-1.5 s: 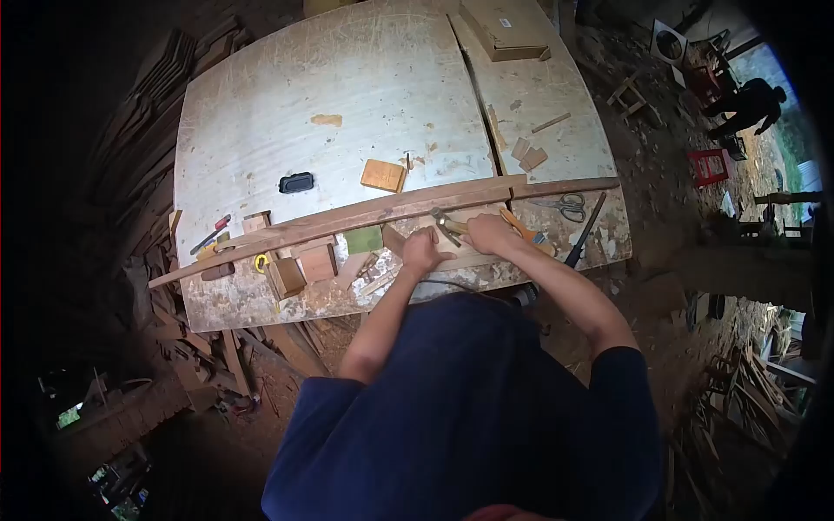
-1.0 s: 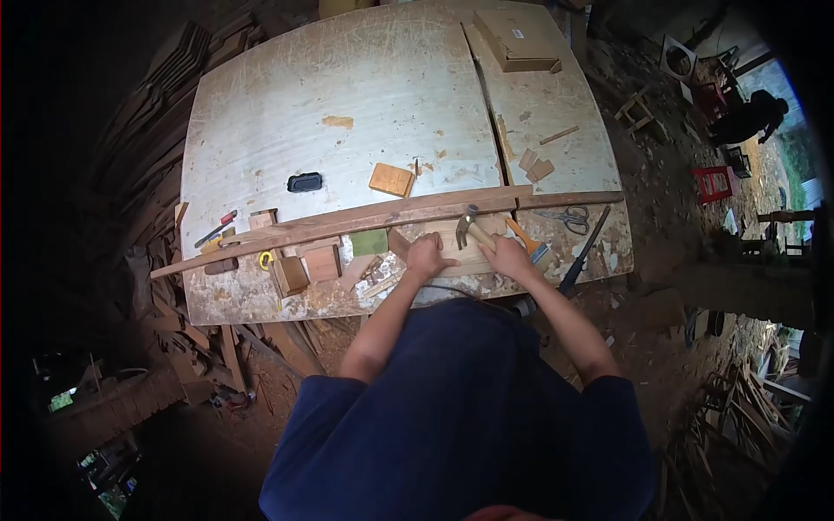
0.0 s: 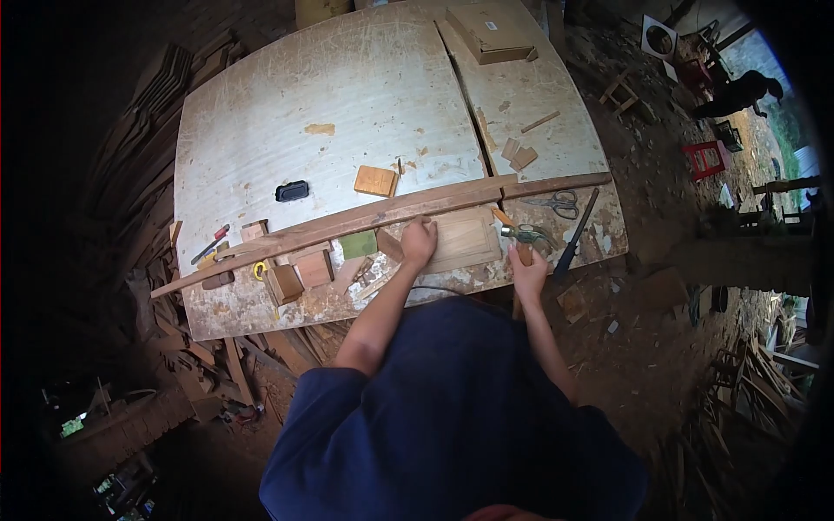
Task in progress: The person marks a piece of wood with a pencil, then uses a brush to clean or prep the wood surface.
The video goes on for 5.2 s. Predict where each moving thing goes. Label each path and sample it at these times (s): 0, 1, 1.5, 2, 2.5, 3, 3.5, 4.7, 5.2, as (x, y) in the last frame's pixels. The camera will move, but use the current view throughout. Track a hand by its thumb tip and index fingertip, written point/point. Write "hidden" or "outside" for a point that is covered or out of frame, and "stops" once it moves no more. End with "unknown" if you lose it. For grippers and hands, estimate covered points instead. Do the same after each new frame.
claw hammer with wooden handle: (524, 250) (509, 246) (500, 247) (503, 250) (492, 251) (486, 251) (485, 251) (480, 247) (481, 243)
left hand: (438, 222)/(428, 223) (432, 229)/(432, 228) (460, 240)/(460, 238) (462, 238)/(464, 232) (462, 239)/(459, 216) (460, 237)/(459, 214) (461, 239)/(459, 215) (455, 260)/(436, 225) (455, 261)/(434, 224)
right hand: (511, 246)/(513, 256) (501, 257)/(502, 264) (494, 259)/(496, 266) (497, 261)/(500, 269) (490, 264)/(496, 257) (485, 262)/(491, 253) stops

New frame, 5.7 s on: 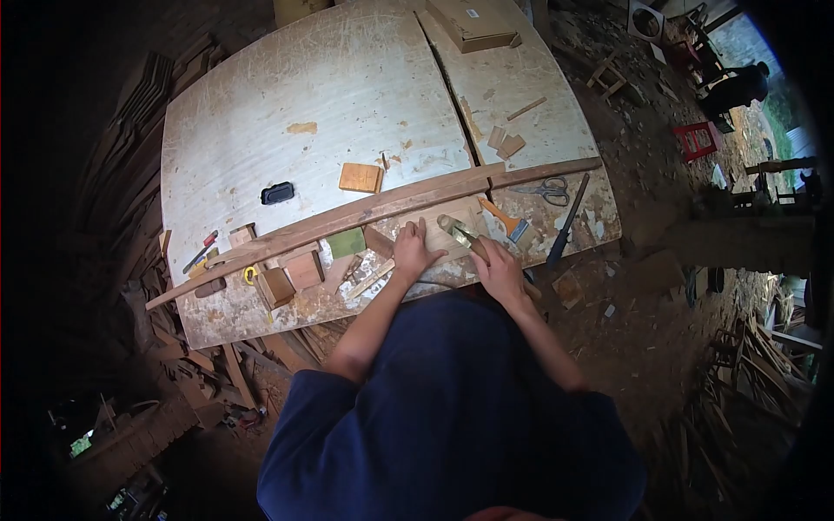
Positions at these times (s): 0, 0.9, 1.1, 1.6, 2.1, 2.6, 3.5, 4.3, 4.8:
claw hammer with wooden handle: (467, 240) (486, 251) stops
small thin wooden stick: (351, 267) (351, 267) (351, 267) (351, 267) (351, 267) (351, 267) (348, 268) (365, 234) hidden
left hand: (445, 254)/(421, 219) (458, 246)/(446, 230) (458, 247)/(444, 232) (457, 248)/(446, 233) (458, 226)/(443, 234) (459, 229)/(443, 234) (347, 278)/(342, 285) (375, 239)/(370, 233) (363, 248)/(355, 249)
right hand: (477, 254)/(480, 236) (486, 263)/(493, 253) stops

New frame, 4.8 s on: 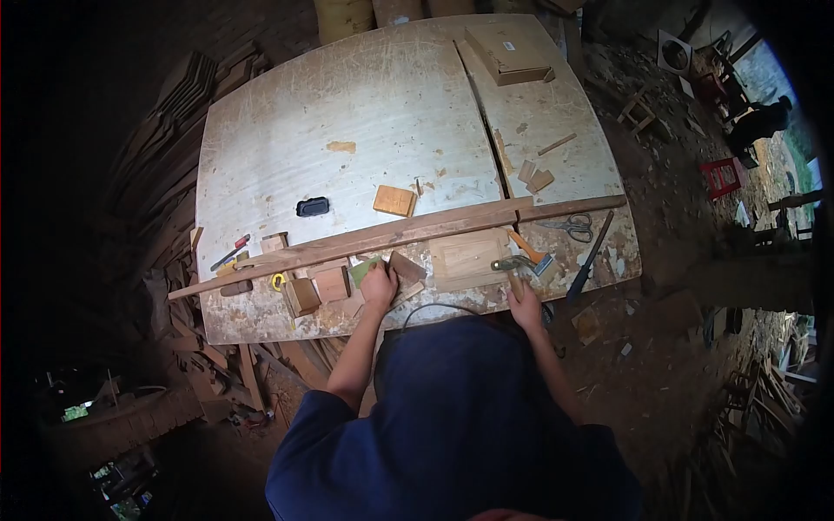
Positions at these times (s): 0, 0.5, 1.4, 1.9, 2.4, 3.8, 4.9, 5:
claw hammer with wooden handle: (513, 277) (514, 277) (514, 277) (516, 276) (517, 276) (504, 259) stops
green sanding block: (364, 270) (364, 268) (355, 275) (350, 280) stops
left hand: (391, 268)/(383, 268) (374, 269)/(362, 268) (361, 264)/(357, 267) (399, 258)/(400, 253) (459, 251)/(458, 247) (473, 249)/(472, 247) stops
right hand: (508, 290)/(516, 283) (508, 289)/(518, 283) (508, 290)/(518, 279) (509, 289)/(518, 279) (509, 289)/(518, 279) (501, 270)/(511, 261) stops

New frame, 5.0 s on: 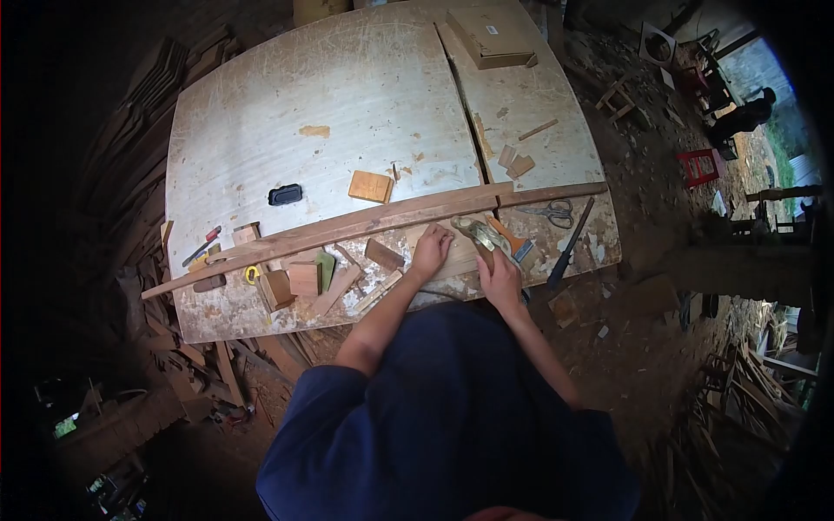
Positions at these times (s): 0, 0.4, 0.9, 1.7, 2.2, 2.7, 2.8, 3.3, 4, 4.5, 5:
claw hammer with wooden handle: (485, 247) (487, 246) (477, 246) (495, 246) (510, 256) (504, 261) (504, 262) (532, 258) (539, 238) (531, 244) (511, 257)
light wooden box panel: (453, 247) (453, 247) (453, 247) (453, 247) (454, 250) (454, 245) (457, 244) (472, 235) (477, 224) stops
left hand: (451, 238)/(450, 236) (451, 239)/(450, 237) (449, 240)/(449, 237) (450, 246)/(438, 232) (432, 248)/(414, 251) (443, 236)/(429, 238) (448, 239)/(435, 234) (463, 241)/(458, 213) (471, 235)/(469, 207) stops
right hand: (480, 257)/(489, 251) (482, 257)/(491, 248) (478, 264)/(487, 255) (497, 262)/(499, 257) (503, 270)/(514, 263) (493, 267)/(508, 258) (493, 266)/(505, 259) (521, 258)/(520, 251) (523, 245)/(527, 239) (519, 258)/(522, 252) (508, 272)/(510, 270)

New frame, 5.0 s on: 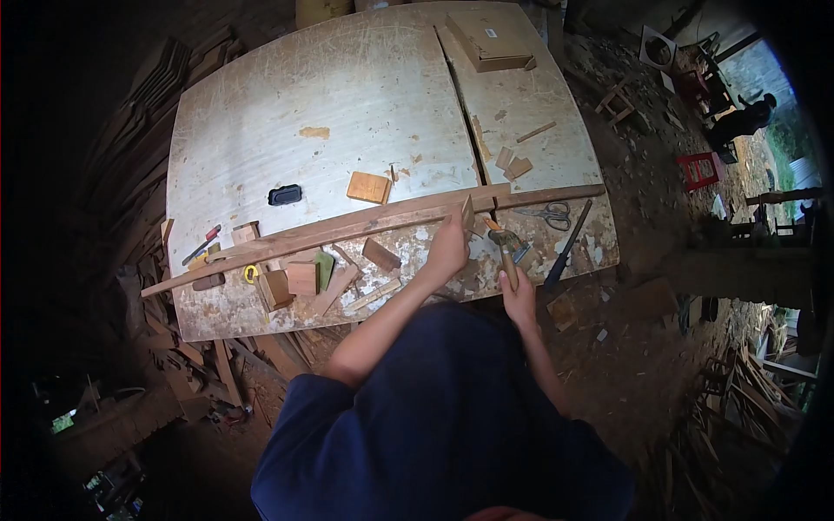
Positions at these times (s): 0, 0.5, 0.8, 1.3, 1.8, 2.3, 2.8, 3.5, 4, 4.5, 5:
claw hammer with wooden handle: (507, 258) (491, 264) (505, 268) (524, 273) (544, 271) (521, 256) (500, 263) (516, 268) (529, 301) stops
light wooden box panel: (467, 223) (463, 222) (462, 223) (451, 227) (449, 226) (448, 225) (422, 237) (423, 252) stops
orange-handled paintbrush: (513, 247) (513, 247) (513, 247) (513, 247) (513, 247) (513, 247) (513, 247) (513, 247) (513, 247) (526, 250) (555, 225)
left hand: (463, 234)/(460, 207) (458, 231)/(455, 206) (456, 235)/(452, 208) (449, 235)/(444, 205) (443, 233)/(439, 206) (444, 233)/(441, 204) (404, 229)/(394, 214) (401, 258)/(383, 256) (398, 265)/(380, 256) (397, 265)/(385, 259) (396, 254)/(388, 263)
right hand: (504, 272)/(506, 270) (494, 273)/(498, 274) (496, 267)/(499, 267) (491, 268)/(499, 258) (494, 270)/(499, 262) (494, 267)/(498, 262) (494, 275)/(501, 270) (498, 268)/(508, 256) (518, 244)/(526, 239) (508, 248)/(520, 238) (524, 218)/(530, 216)

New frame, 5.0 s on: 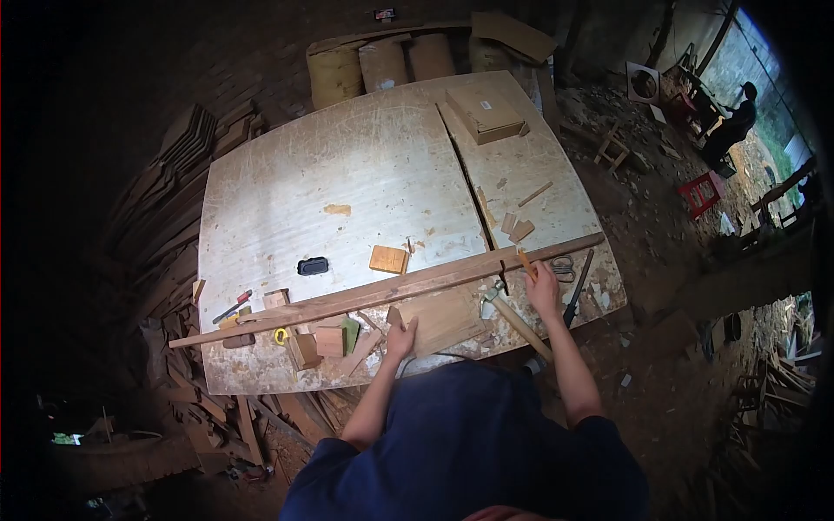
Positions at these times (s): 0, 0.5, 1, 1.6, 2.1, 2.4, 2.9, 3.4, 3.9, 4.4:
orange-handled paintbrush: (529, 267) (467, 308) (460, 306) (468, 300) (471, 307) (472, 313) (469, 307) (468, 299) (471, 281) (470, 287)
left hand: (415, 317)/(409, 327) (426, 317)/(424, 319) (428, 314)/(421, 322) (433, 311)/(422, 322) (436, 305)/(431, 314) (431, 305)/(422, 312) (432, 299)/(428, 294) (439, 287)/(436, 286) (441, 288)/(433, 280) (446, 286)/(437, 280)
right hand: (528, 275)/(533, 272) (454, 309)/(449, 304) (444, 309)/(434, 303) (451, 308)/(445, 305) (462, 308)/(458, 305) (460, 317)/(457, 315) (457, 305)/(451, 302) (455, 298)/(450, 298) (466, 276)/(458, 276) (457, 285)/(451, 286)

